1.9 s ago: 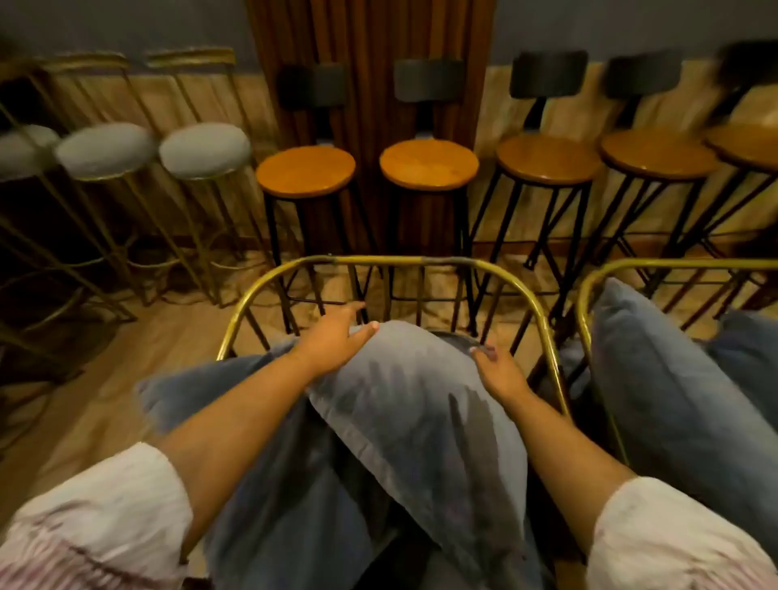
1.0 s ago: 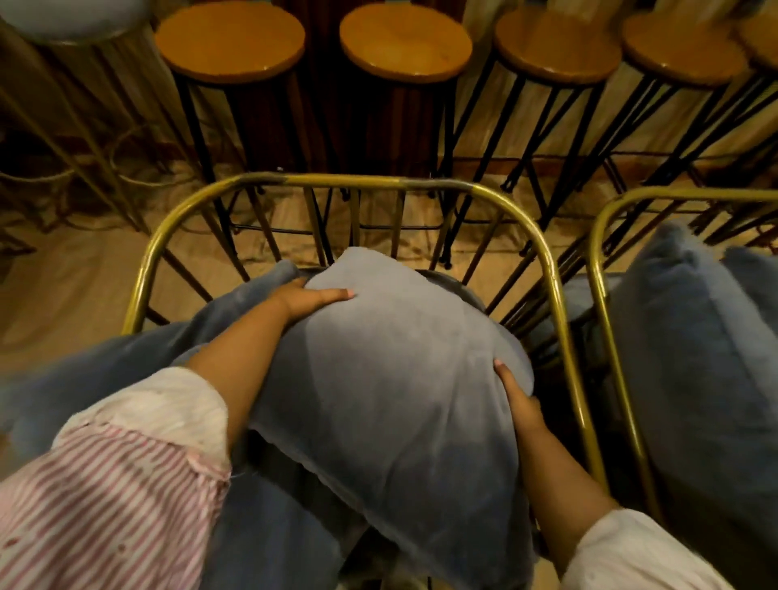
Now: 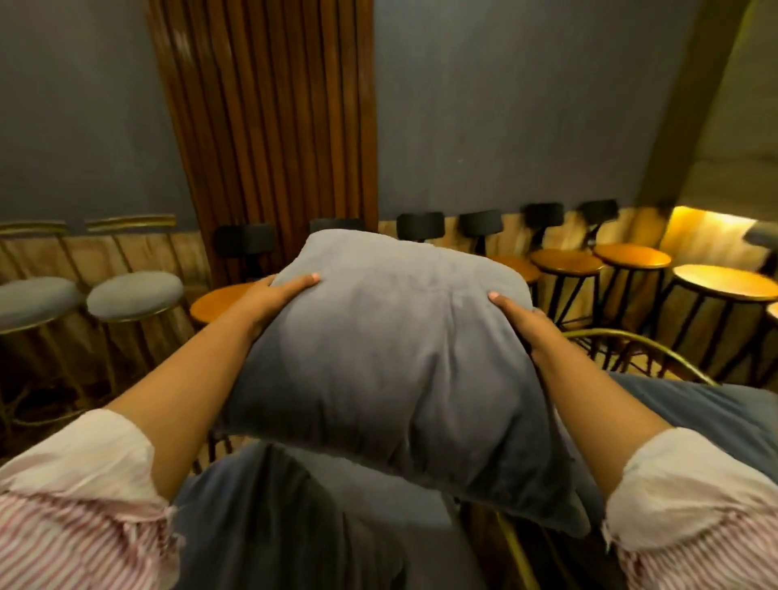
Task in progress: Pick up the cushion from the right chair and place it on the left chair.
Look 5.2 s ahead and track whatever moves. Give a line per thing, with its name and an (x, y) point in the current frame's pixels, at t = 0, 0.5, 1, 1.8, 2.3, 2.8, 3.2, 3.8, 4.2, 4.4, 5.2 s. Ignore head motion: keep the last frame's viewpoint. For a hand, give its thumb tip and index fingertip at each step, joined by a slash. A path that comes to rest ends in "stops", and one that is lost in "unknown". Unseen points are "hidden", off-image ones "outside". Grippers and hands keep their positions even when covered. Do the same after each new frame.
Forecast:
grey velvet cushion: (401, 365) outside outside (723, 364) (646, 404) stops
blue-grey velvet cushion: (280, 529) (280, 529) (280, 529) (280, 529) (280, 529) (280, 529) (280, 529) (238, 584) (269, 551) (303, 558) (335, 585)
left hand: (319, 271)/(292, 277) (601, 300)/(548, 298) (678, 298)/(636, 288) (647, 372)/(589, 361) (631, 392)/(596, 378) (366, 473)/(325, 466) (166, 584)/outside outside (186, 572)/(144, 575) (221, 531)/(199, 532) (290, 583)/(251, 555)
right hand: (488, 288)/(523, 305) outside outside (755, 392)/outside (695, 394)/(695, 387) (442, 446)/(441, 433) (338, 478)/(349, 480) (293, 481)/(307, 483) (332, 464)/(345, 469) (372, 483)/(390, 484) (391, 553)/(419, 539)

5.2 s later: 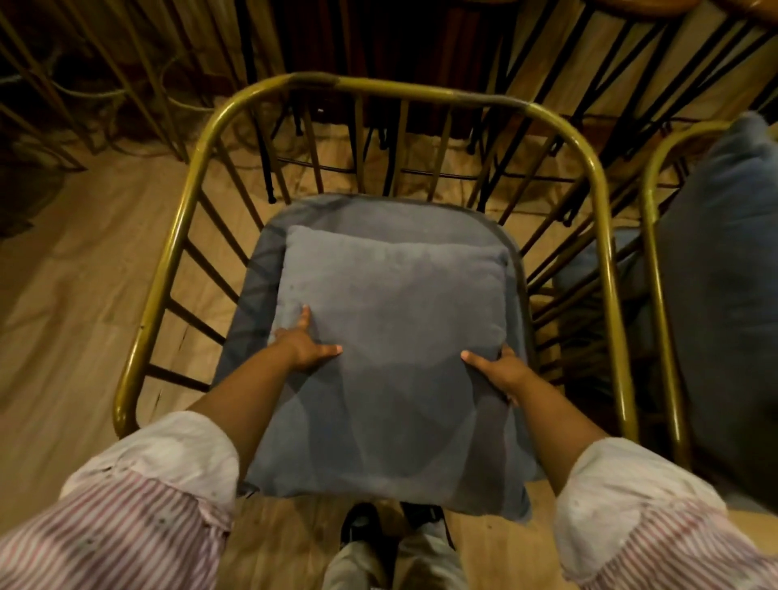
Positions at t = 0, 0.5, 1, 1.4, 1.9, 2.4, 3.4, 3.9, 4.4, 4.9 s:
grey velvet cushion: hidden hidden hidden hidden outside outside outside (584, 161) (445, 45) (433, 80)
blue-grey velvet cushion: (391, 365) (388, 334) stops
left hand: (342, 347)/(301, 306) (556, 282)/(523, 266) outside outside outside outside unknown
right hand: (460, 353)/(490, 344) (717, 312)/(686, 335) outside outside outside outside unknown

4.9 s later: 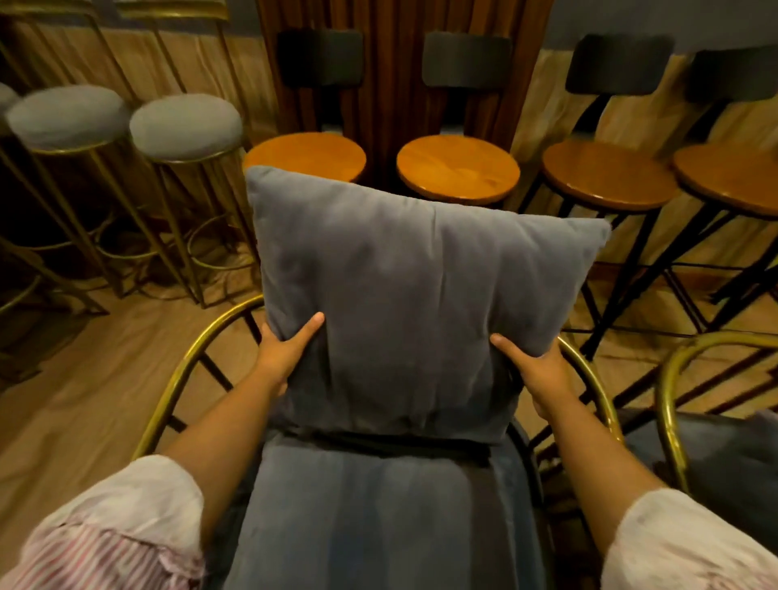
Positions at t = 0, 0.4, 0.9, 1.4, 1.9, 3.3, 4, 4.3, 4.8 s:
grey velvet cushion: (413, 316) (416, 348) (391, 334) stops
grey velvet cushion: (748, 487) (748, 487) (748, 487) (748, 487) (748, 487) (748, 487) outside outside outside
left hand: (320, 314)/(275, 309) (326, 334)/(283, 341) (383, 401)/(352, 382) outside unknown
right hand: (491, 332)/(530, 311) (504, 357)/(531, 347) (521, 419)/(537, 399) outside unknown

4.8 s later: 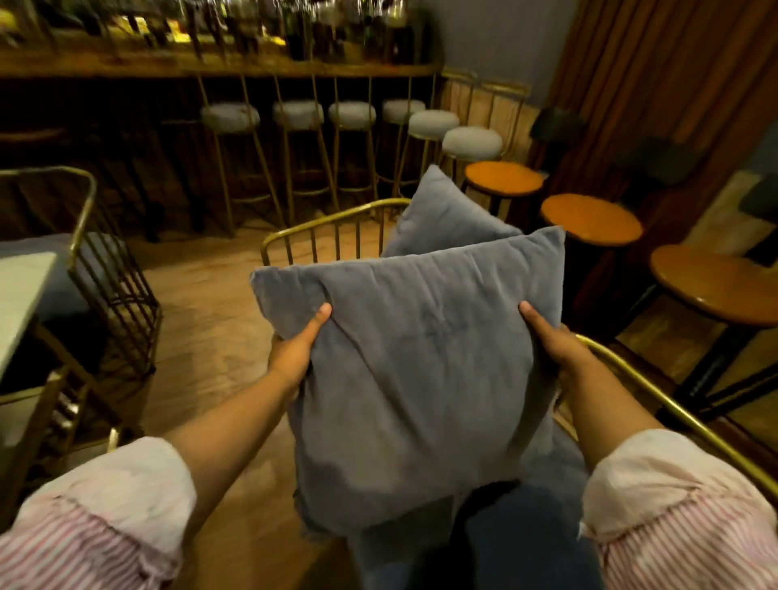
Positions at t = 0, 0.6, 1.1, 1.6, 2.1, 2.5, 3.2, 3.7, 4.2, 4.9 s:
grey velvet cushion: (419, 377) (331, 298) (324, 285) (351, 317) (359, 337) (373, 322) stops
dark blue-grey velvet cushion: (498, 560) (498, 560) (498, 560) (498, 560) (498, 560) (498, 560) (498, 560) outside outside (488, 563)
left hand: (329, 304)/(305, 316) (226, 171)/(239, 198) (253, 156)/(259, 177) (325, 183)/(318, 194) (331, 223)/(330, 215) (361, 242)/(373, 240) (458, 469)/(483, 456) (578, 503)/(568, 486) (606, 506)/(583, 497) (485, 447)/(468, 441)
right hand: (519, 295)/(532, 314) (392, 195)/(440, 237) (364, 191)/(398, 231) (402, 232)/(417, 264) (376, 255)/(403, 270) (378, 283)/(377, 292) outside outside outside outside

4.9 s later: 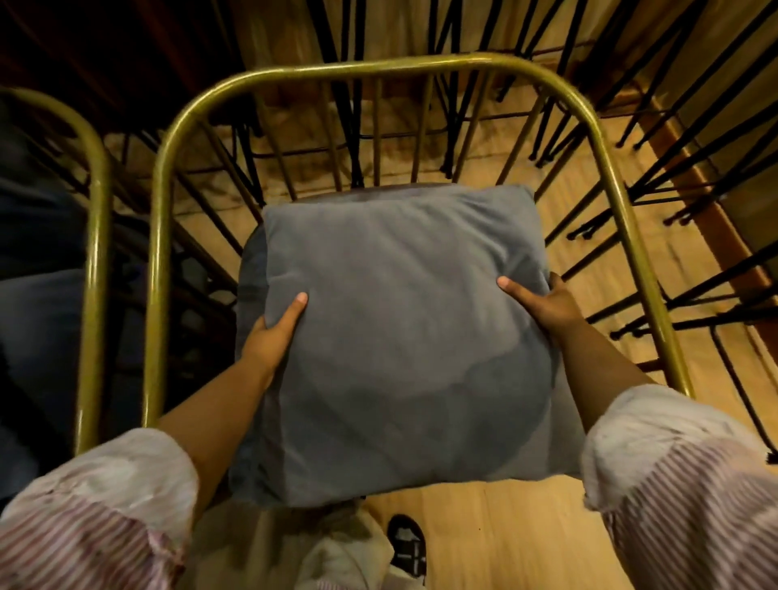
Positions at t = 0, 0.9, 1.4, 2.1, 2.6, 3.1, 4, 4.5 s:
grey velvet cushion: (36, 353) (36, 353) (36, 353) (38, 379) (8, 313) (281, 249) (394, 72) (399, 163)
dark blue-grey velvet cushion: (407, 347) (438, 231) stops
left hand: (305, 293)/(287, 307) (34, 363)/(45, 339) outside outside unknown
right hand: (502, 278)/(541, 268) (233, 329)/(252, 328) outside outside outside (357, 14)/(427, 72) outside (478, 102)/(497, 123)

